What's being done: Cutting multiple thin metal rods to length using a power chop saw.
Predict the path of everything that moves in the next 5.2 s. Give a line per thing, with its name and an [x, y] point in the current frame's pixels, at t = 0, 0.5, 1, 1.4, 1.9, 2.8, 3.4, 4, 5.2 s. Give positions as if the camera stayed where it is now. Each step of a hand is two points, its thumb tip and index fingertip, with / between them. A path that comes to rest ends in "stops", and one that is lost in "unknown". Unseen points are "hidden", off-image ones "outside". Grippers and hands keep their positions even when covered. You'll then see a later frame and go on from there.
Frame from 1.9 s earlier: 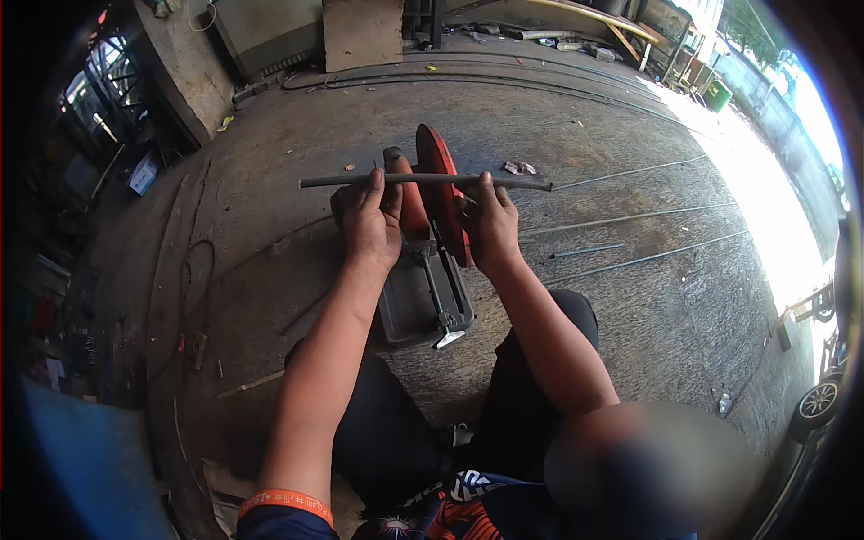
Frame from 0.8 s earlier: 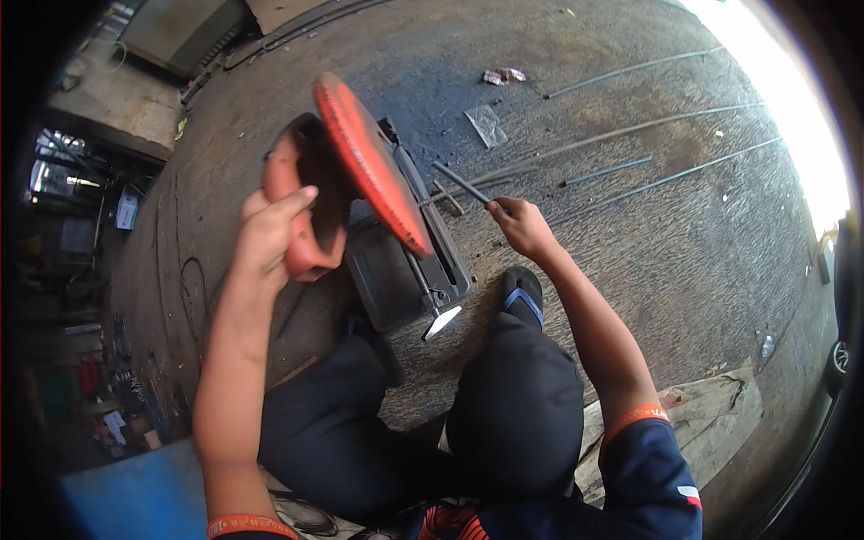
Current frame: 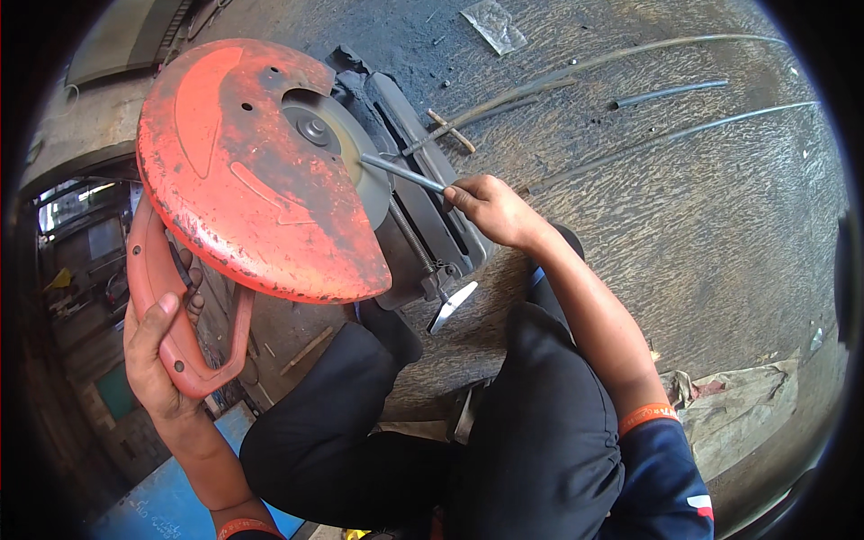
short grey metal rod: [466, 197] [482, 196] [478, 200] [478, 209] [472, 203] [467, 218] [466, 212] stops
right hand: [446, 191]/[451, 205] [452, 192]/[453, 184] [452, 202]/[448, 183] [452, 210]/[455, 201] [453, 198]/[454, 209] [443, 212]/[454, 219] [446, 212]/[449, 207] [452, 212]/[443, 187] [452, 211]/[460, 210]

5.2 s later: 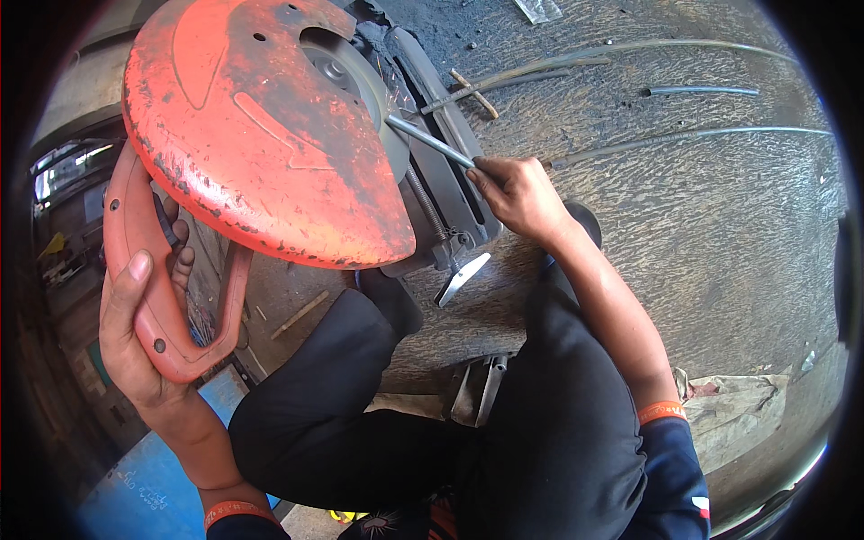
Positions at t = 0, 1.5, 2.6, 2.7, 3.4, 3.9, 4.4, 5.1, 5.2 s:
short grey metal rod: [489, 175] [487, 175] [493, 181] [493, 180] [487, 181] [488, 177] [486, 189] [529, 142] [532, 122]
left hand: [132, 256]/[146, 215] [131, 257]/[146, 215] [127, 273]/[137, 239] [127, 272]/[138, 239] [123, 265]/[146, 244] [126, 261]/[148, 241] [122, 263]/[148, 234] [129, 271]/[146, 237] [128, 269]/[147, 236]
right hand: [474, 176]/[482, 175] [468, 177]/[478, 180] [480, 173]/[473, 190] [476, 174]/[469, 190] [470, 180]/[465, 169] [471, 176]/[463, 151] [466, 175]/[464, 198] [492, 141]/[485, 129] [495, 120]/[487, 109]

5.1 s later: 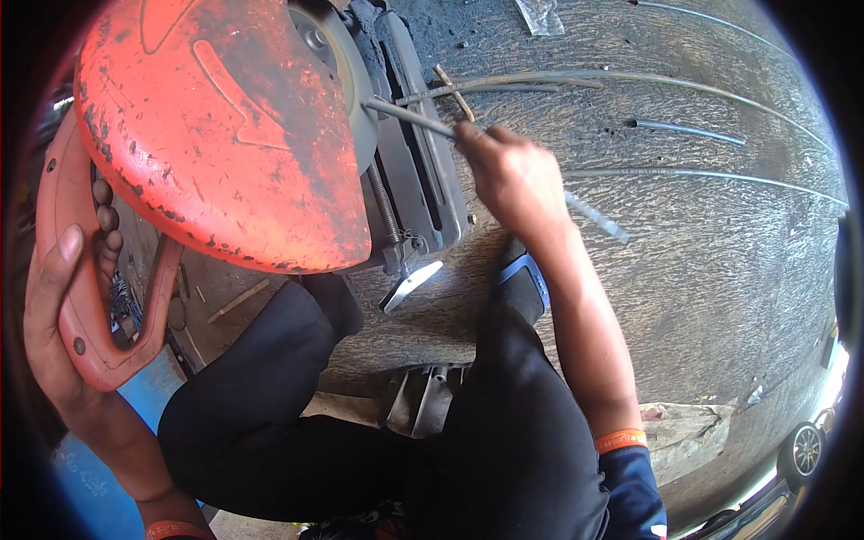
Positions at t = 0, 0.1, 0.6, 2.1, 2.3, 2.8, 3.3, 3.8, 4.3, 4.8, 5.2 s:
short grey metal rod: [506, 153] [514, 133] [532, 84] [542, 68] [543, 70] [524, 158] [604, 113] [577, 100] [481, 175] [462, 179] [461, 177]
left hand: [61, 245]/[85, 204] [59, 242]/[86, 202] [58, 233]/[87, 200] [57, 260]/[62, 211] [55, 259]/[66, 213] [61, 253]/[85, 199] [55, 233]/[92, 166] [55, 236]/[89, 164] [64, 238]/[92, 191] [55, 230]/[80, 188] [62, 243]/[69, 194]
right hand: [468, 146]/[462, 131] [476, 124]/[469, 110] [479, 88]/[455, 75] [493, 86]/[460, 75] [489, 93]/[462, 81] [516, 152]/[515, 155] [637, 137]/[620, 131] [564, 101]/[572, 95] [464, 165]/[465, 179] [441, 178]/[450, 183] [440, 177]/[446, 170]

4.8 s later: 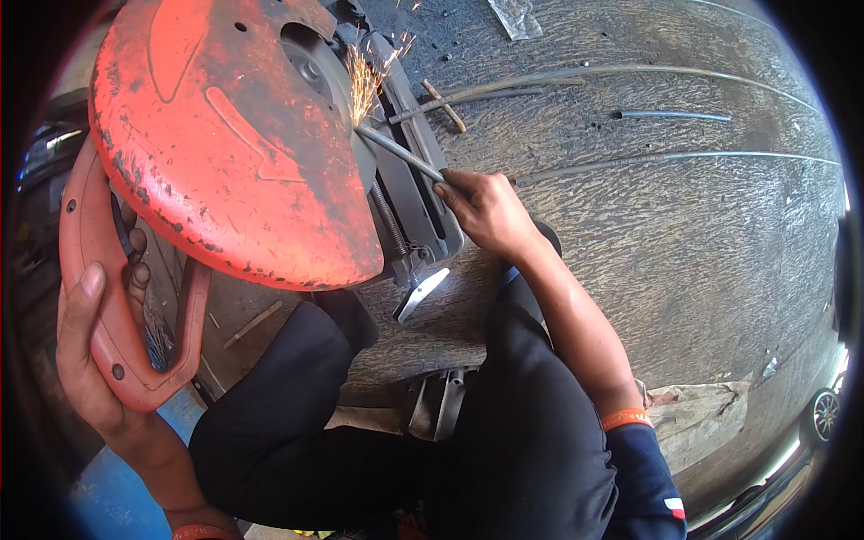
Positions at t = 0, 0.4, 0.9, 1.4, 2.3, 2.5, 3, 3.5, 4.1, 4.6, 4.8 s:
short grey metal rod: [459, 189] [458, 186] [465, 188] [456, 195] [461, 182] [464, 189] [456, 201] [449, 191] [474, 178] [453, 187] [458, 186]
left hand: [78, 265]/[96, 225] [89, 277]/[87, 231] [85, 261]/[98, 220] [77, 281]/[95, 245] [80, 294]/[90, 253] [81, 293]/[91, 252] [81, 295]/[91, 254] [82, 297]/[93, 255] [79, 294]/[94, 253] [74, 298]/[88, 251] [73, 300]/[87, 251]
right hand: [439, 190]/[448, 194] [439, 188]/[443, 181] [444, 175]/[450, 186] [432, 183]/[434, 203] [443, 185]/[441, 165] [443, 169]/[439, 193] [437, 172]/[440, 214] [424, 179]/[439, 205] [450, 156]/[444, 188] [424, 176]/[436, 198] [432, 183]/[446, 189]

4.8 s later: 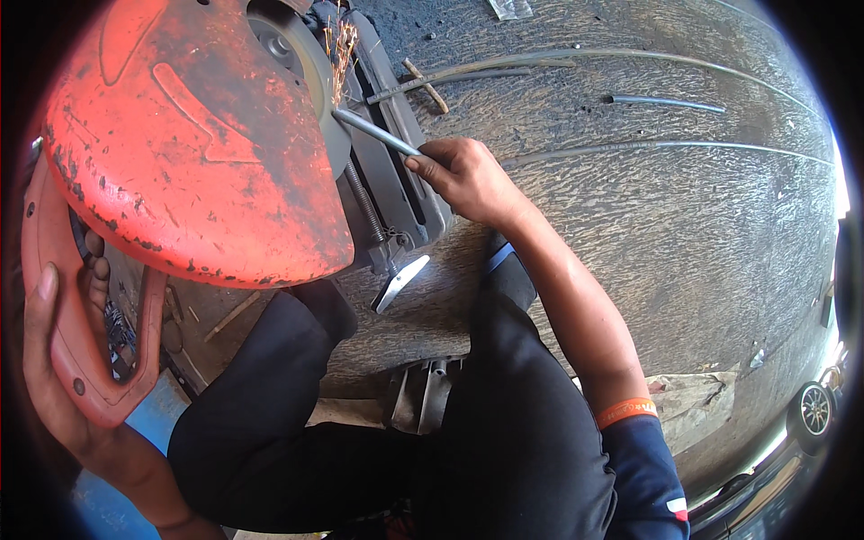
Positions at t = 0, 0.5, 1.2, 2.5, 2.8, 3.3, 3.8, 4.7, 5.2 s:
short grey metal rod: [439, 169] [476, 132] [506, 49] [535, 132] [630, 161] hidden hidden [134, 452] [259, 394]
red chop saw: [221, 148] [221, 149] [220, 152] [264, 132] [264, 120] [256, 101] stops
right hand: [411, 165]/[426, 172] [430, 129]/[433, 112] [432, 76]/[421, 65] [488, 139]/[488, 122] [598, 172]/[576, 117] unknown

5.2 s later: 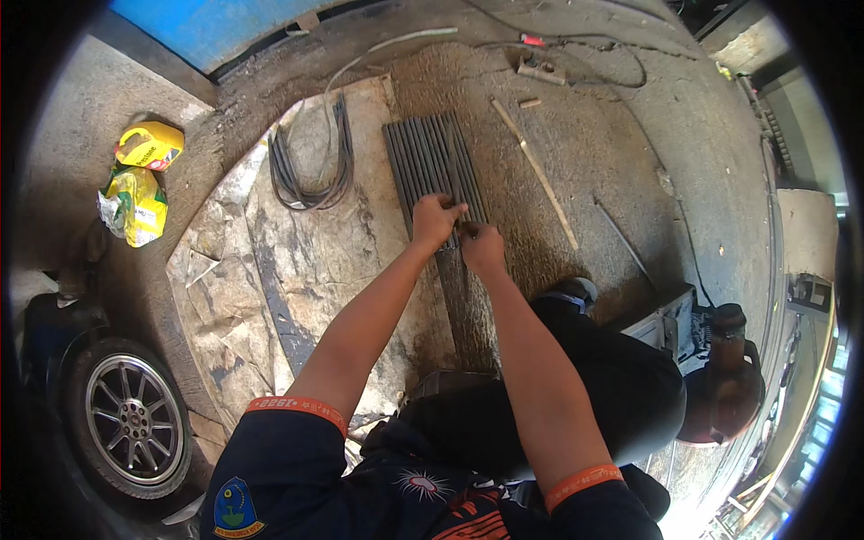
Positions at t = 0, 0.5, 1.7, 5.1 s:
short grey metal rod: [456, 196] [434, 183] hidden hidden
left hand: [465, 203]/[448, 201] [440, 184]/[425, 185] [438, 171]/[428, 170] [712, 431]/[727, 440]
right hand: [462, 231]/[459, 226] [453, 237]/[455, 229] [494, 235]/[492, 236] [583, 392]/[573, 387]

